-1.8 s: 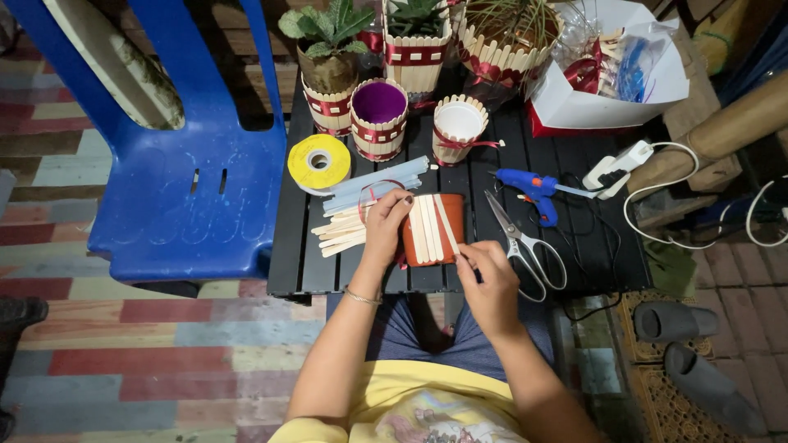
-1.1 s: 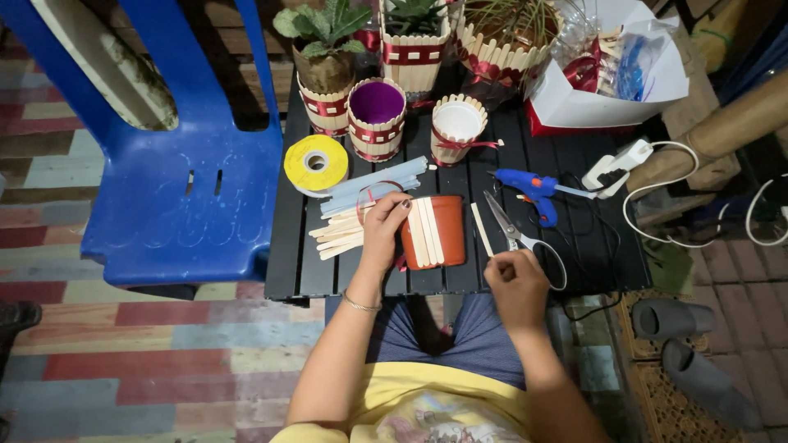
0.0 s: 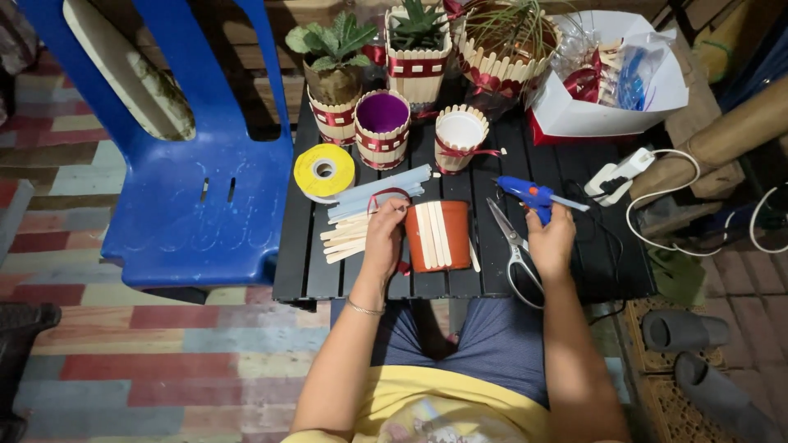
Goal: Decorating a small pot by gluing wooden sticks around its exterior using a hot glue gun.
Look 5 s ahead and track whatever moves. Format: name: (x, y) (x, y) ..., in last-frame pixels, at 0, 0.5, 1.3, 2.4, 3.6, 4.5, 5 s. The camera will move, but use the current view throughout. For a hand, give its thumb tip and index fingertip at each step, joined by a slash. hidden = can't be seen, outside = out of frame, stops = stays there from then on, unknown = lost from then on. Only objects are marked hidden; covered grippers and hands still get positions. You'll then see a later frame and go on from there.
blue hot glue gun: (532, 196) (541, 228) (502, 228) (499, 228) (498, 230) (498, 228) (500, 243)
right hand: (531, 213)/(547, 202) (524, 248)/(533, 244) (490, 240)/(510, 232) (489, 244)/(504, 227) (491, 244)/(503, 226) (491, 243)/(506, 223) (495, 256)/(508, 237)

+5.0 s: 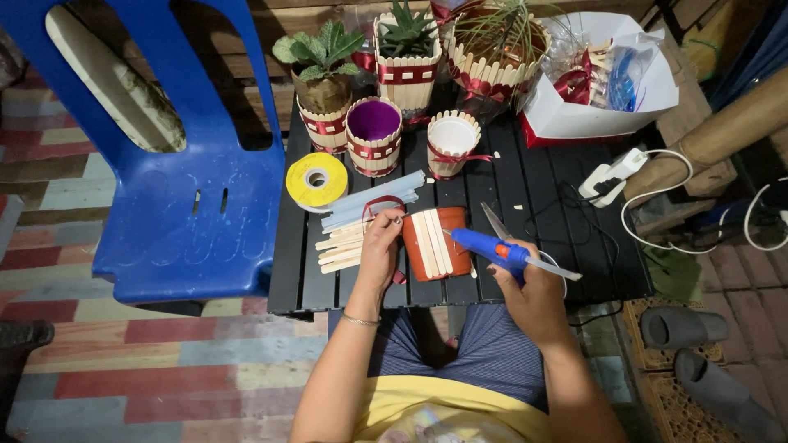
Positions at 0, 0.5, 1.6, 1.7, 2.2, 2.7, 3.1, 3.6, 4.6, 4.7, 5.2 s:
blue hot glue gun: (496, 250) (499, 247) (502, 262) (501, 258) (506, 274) (503, 264) (510, 286) (507, 275) (508, 276) (510, 282) (512, 284)
right hand: (491, 263)/(505, 243) (495, 259)/(505, 241) (499, 276)/(510, 254) (499, 272)/(509, 252) (505, 290)/(514, 269) (499, 280)/(509, 258) (510, 307)/(519, 283) (507, 290)/(515, 270) (508, 290)/(516, 268) (513, 300)/(518, 277) (517, 304)/(521, 281)

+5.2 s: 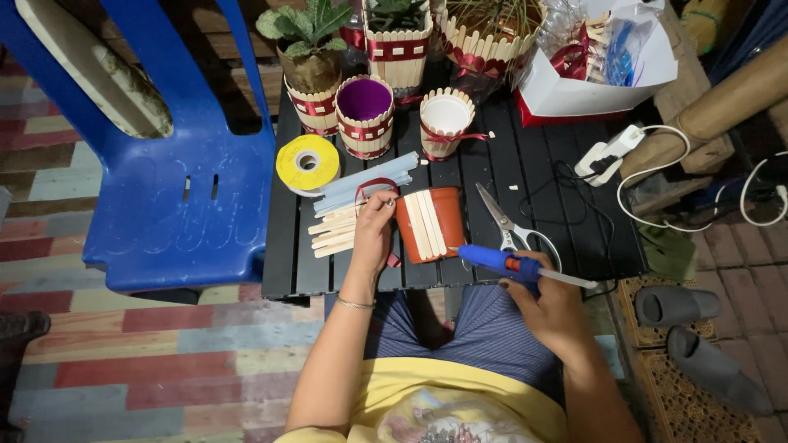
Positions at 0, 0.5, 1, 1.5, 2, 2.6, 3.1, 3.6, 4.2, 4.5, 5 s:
wooden craft stick: (463, 243) (463, 243) (463, 243) (463, 243) (463, 243) (456, 232) (457, 238) (430, 195) (394, 191) (391, 190) (399, 187)
blue hot glue gun: (506, 263) (494, 231) (485, 205) (544, 175) (534, 174) stops
right hand: (511, 283)/(515, 260) (495, 247)/(500, 233) (480, 221)/(492, 204) (541, 188)/(556, 174) (532, 196)/(557, 176) (468, 253)/(474, 249) (470, 255)/(477, 252) (467, 245)/(468, 235) (453, 237)/(456, 227) stops

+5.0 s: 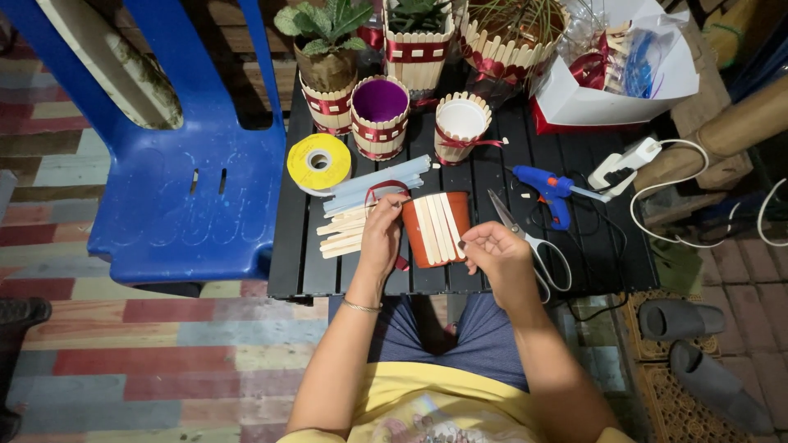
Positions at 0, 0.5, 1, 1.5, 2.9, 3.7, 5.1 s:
left hand: (401, 208)/(410, 204) (401, 207)/(411, 205) (399, 207)/(410, 204) (401, 207)/(412, 205) (438, 205)/(442, 194) (437, 204)/(435, 205) (437, 204)/(436, 204)
right hand: (463, 249)/(465, 239) (465, 249)/(464, 239) (469, 251)/(467, 238) (462, 263)/(465, 236) (455, 261)/(463, 227) (449, 265)/(457, 233) (455, 261)/(457, 235)

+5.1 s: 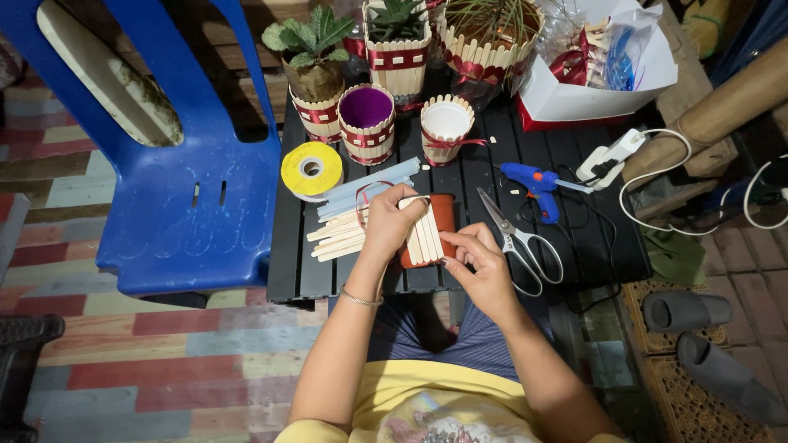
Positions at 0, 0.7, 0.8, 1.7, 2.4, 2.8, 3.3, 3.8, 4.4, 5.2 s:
wooden craft stick: (435, 229) (432, 228) (432, 230) (434, 229) (434, 230) (449, 235) (456, 237) (463, 230) (451, 231) (466, 229)
left hand: (425, 203)/(423, 204) (414, 202)/(418, 206) (420, 208)/(418, 208) (423, 206)/(419, 210) (426, 207)/(420, 210) (425, 208)/(438, 207) (435, 207)/(438, 216) (441, 200)/(455, 207) (429, 197)/(444, 204) (443, 205)/(455, 207)
right hand: (444, 258)/(444, 232) (443, 257)/(442, 237) (443, 258)/(442, 239) (443, 261)/(447, 236) (446, 258)/(442, 248) (458, 264)/(465, 245) (453, 268)/(472, 242) (448, 265)/(476, 231) stops

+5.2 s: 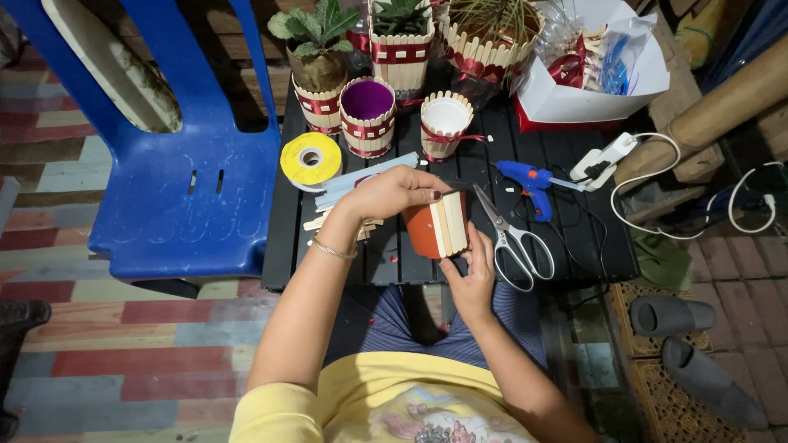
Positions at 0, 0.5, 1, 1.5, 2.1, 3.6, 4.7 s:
wooden craft stick: (463, 220) (471, 215) (462, 204) (462, 205) (464, 205) (469, 208) (469, 209)
blue hot glue gun: (529, 181) (529, 181) (529, 181) (529, 181) (529, 181) (507, 207) (492, 198)
left hand: (442, 194)/(453, 197) (458, 186)/(463, 189) (400, 181)/(407, 173) (397, 184)/(407, 174) (396, 186)/(407, 176) stops
right hand: (443, 258)/(473, 225) (428, 259)/(473, 219) (430, 249)/(467, 221) (438, 248)/(467, 223) (451, 256)/(481, 226) (498, 224)/(490, 228) (486, 210)/(507, 210)

